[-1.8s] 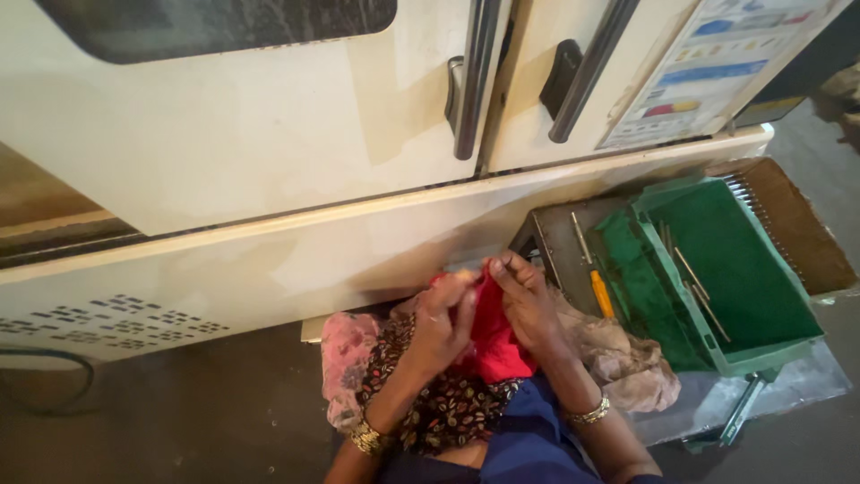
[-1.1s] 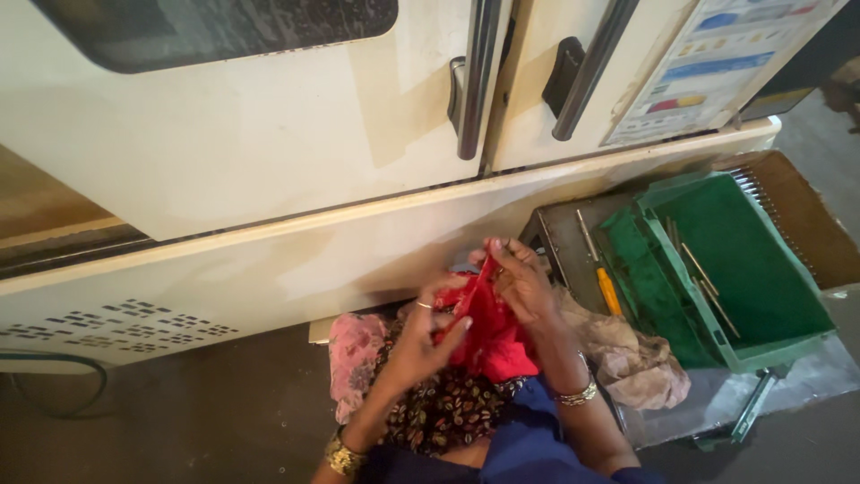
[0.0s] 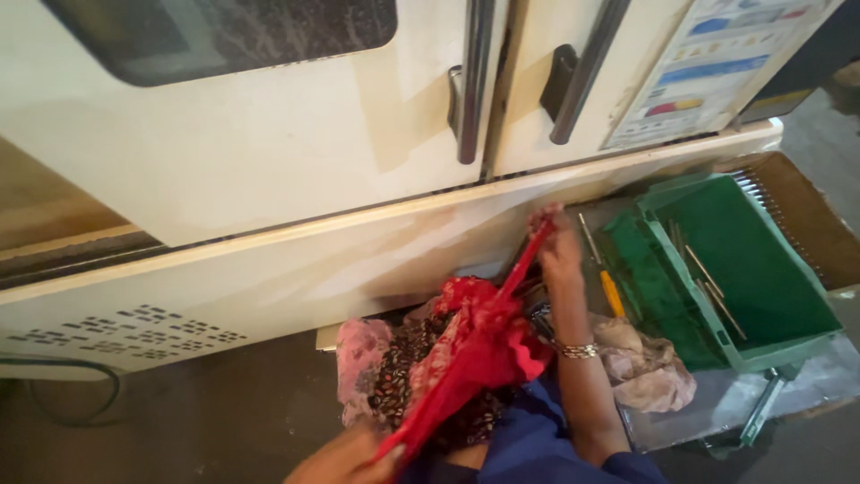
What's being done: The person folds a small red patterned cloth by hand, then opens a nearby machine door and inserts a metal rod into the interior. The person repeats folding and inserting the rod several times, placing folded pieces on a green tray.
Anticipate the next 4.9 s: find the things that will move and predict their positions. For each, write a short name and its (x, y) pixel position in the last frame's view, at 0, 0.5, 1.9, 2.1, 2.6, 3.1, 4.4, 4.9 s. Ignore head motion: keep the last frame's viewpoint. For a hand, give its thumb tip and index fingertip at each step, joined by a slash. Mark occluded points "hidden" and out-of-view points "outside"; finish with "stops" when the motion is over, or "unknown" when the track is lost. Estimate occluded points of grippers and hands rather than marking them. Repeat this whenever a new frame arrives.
large red patterned cloth: (473, 347) (433, 353) (464, 343) (461, 341) (475, 340) (447, 337) (659, 182) (657, 214)
small red patterned cloth strip: hidden hidden (571, 280) (575, 258) (819, 138) (544, 244) (721, 292) (795, 317)
left hand: (398, 464)/(381, 467) (374, 377)/(355, 361) (425, 438)/(423, 424) (426, 438)/(426, 422) (412, 399)/(403, 397) (396, 314)/(397, 320) (599, 183)/(614, 141) (619, 245)/(641, 184)
right hand: (555, 206)/(552, 206) (476, 228)/(465, 234) (725, 141)/(715, 139) (711, 109)/(711, 118) outside (567, 189)/(566, 193) (813, 305)/(820, 278) outside

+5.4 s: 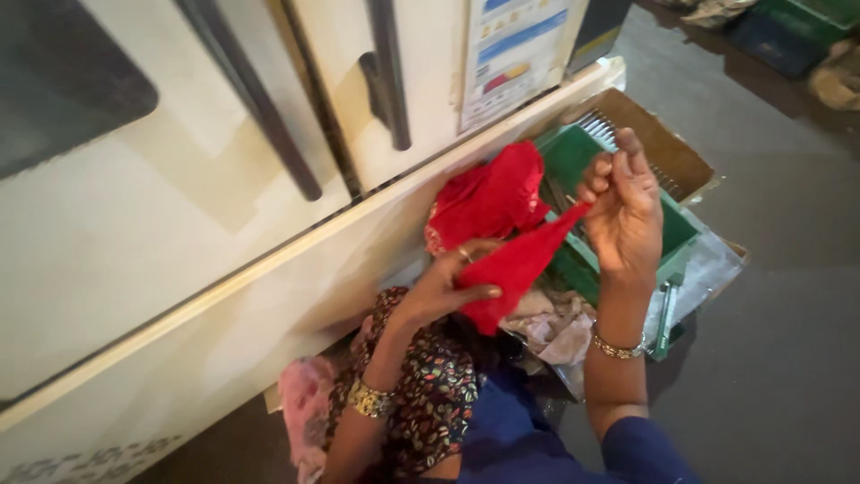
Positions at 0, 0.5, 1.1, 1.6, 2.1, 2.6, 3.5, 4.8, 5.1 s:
small red patterned cloth strip: (513, 269) (402, 312) (381, 311) (377, 327) (311, 351) (347, 350) (350, 354) (336, 318) (352, 335)
left hand: (498, 293)/(503, 247) (380, 284)/(384, 253) (342, 312)/(304, 275) (370, 319)/(317, 277) (287, 313)/(243, 286) (339, 315)/(300, 280) (355, 324)/(333, 287) (340, 328)/(292, 283) (361, 338)/(329, 288)
right hand: (623, 160)/(622, 137) (433, 308)/(405, 306) (388, 299)/(380, 292) (366, 304)/(358, 297) (461, 204)/(462, 210) (363, 285)/(355, 284) (378, 297)/(385, 308) (357, 314)/(350, 310) (359, 319)/(352, 316)

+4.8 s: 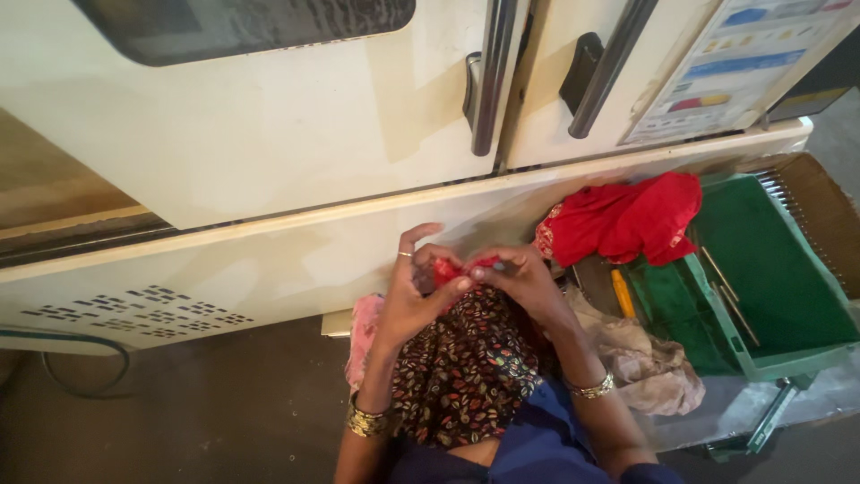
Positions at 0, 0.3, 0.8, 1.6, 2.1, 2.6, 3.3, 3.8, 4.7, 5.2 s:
small red patterned cloth strip: (460, 270) (470, 291) (493, 279) (481, 288) (496, 279) (492, 272) (479, 277) (485, 272) (455, 285) (481, 284)
left hand: (467, 279)/(438, 224) (482, 295)/(468, 239) (473, 299)/(493, 253) (471, 275)/(472, 258) (493, 318)/(507, 307) (483, 314)/(495, 308) (466, 270)/(453, 240) (484, 287)/(482, 257) (439, 266)/(421, 236) (449, 281)/(429, 234)
right hand: (475, 274)/(468, 269) (476, 279)/(470, 275) (480, 274)/(469, 272) (492, 263)/(475, 269) (488, 265)/(478, 279) (486, 260)/(473, 263) (488, 270)/(477, 279) (482, 268)/(471, 269) (482, 272)/(469, 283) (480, 258)/(463, 257)

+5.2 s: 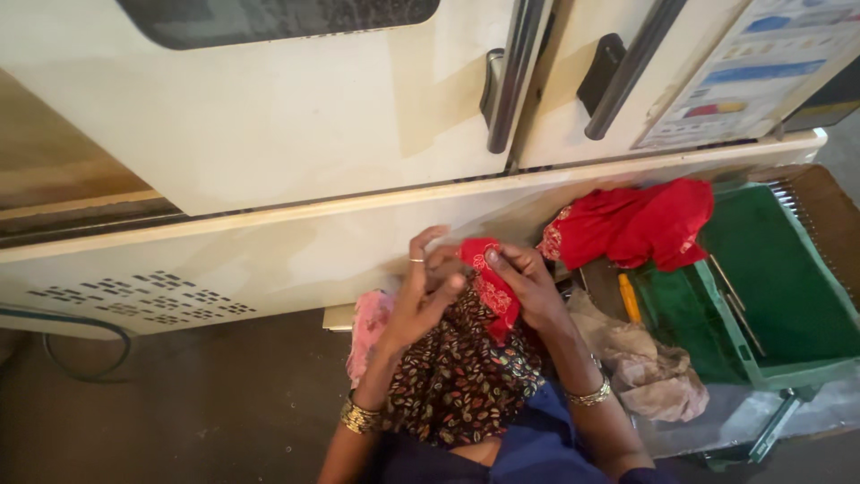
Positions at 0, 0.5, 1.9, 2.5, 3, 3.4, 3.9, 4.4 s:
small red patterned cloth strip: (492, 282) (491, 287) (475, 289) (442, 282) (450, 277) (434, 298) (458, 284) (458, 281)
left hand: (461, 278)/(442, 229) (485, 289)/(458, 237) (453, 267)/(430, 236) (372, 260)/(346, 234) (410, 279)/(383, 233) (435, 290)/(413, 241) (450, 286)/(423, 241) (450, 291)/(433, 245)
right hand: (491, 256)/(474, 255) (481, 264)/(475, 263) (487, 271)/(469, 257) (509, 299)/(486, 273) (507, 270)/(506, 233) (448, 282)/(438, 278) (456, 275)/(447, 267) (461, 274)/(453, 276)

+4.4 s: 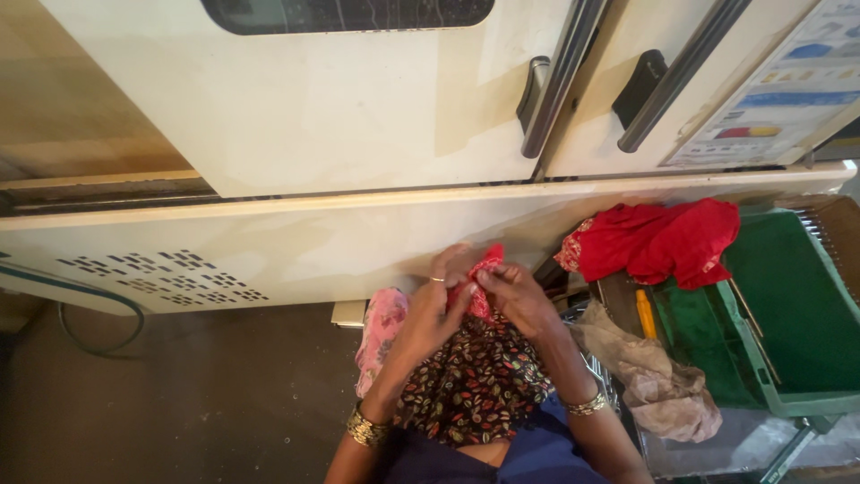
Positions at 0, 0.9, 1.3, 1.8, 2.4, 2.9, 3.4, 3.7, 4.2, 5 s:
small red patterned cloth strip: (480, 281) (466, 285) (484, 282) (470, 292) (481, 282) (493, 296) (497, 276) (478, 286) (481, 288) (486, 268)
left hand: (472, 290)/(459, 243) (435, 272)/(415, 245) (477, 301)/(434, 233) (481, 280)/(452, 237) (470, 279)/(439, 236) (463, 262)/(429, 225) (444, 261)/(464, 253) (448, 265)/(466, 269) (451, 267)/(465, 267) (480, 298)/(489, 305)
right hand: (482, 275)/(473, 276) (481, 291)/(466, 267) (490, 301)/(474, 274) (493, 277)/(469, 250) (498, 275)/(494, 249) (490, 280)/(477, 266) (494, 254)/(484, 245) (477, 259)/(470, 248) (479, 274)/(477, 267) (495, 252)/(483, 240)

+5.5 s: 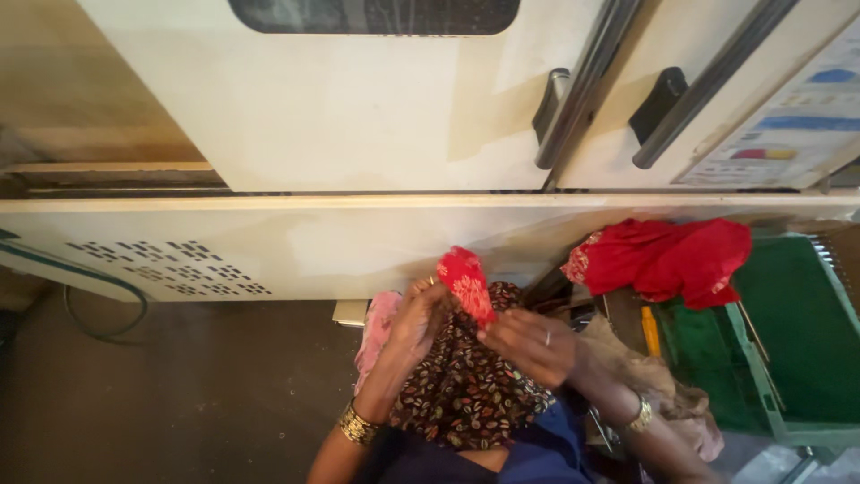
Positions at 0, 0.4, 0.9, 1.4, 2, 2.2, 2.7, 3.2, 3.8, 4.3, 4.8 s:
small red patterned cloth strip: (466, 284) (435, 253) (474, 290) (489, 311) (482, 306) (483, 308) (484, 316) (480, 333) (518, 322) (512, 296) hidden
left hand: (451, 282)/(449, 296) (423, 258)/(434, 244) (460, 292)/(459, 286) (460, 286)/(459, 285) (457, 297)/(475, 291) (456, 303)/(474, 297) (461, 311)/(482, 319) (466, 317)/(480, 332) (486, 322)/(494, 310) (447, 282)/(457, 289) (457, 285)/(471, 293)
right hand: (503, 342)/(485, 331) (508, 319)/(504, 301) (498, 269)/(488, 270) (493, 288)/(495, 295) (488, 299)/(493, 298) (493, 301)/(501, 298) (499, 316)/(502, 305) (501, 337)/(497, 322) (519, 295)/(520, 291) (502, 288)/(508, 269) (484, 292)/(485, 281)

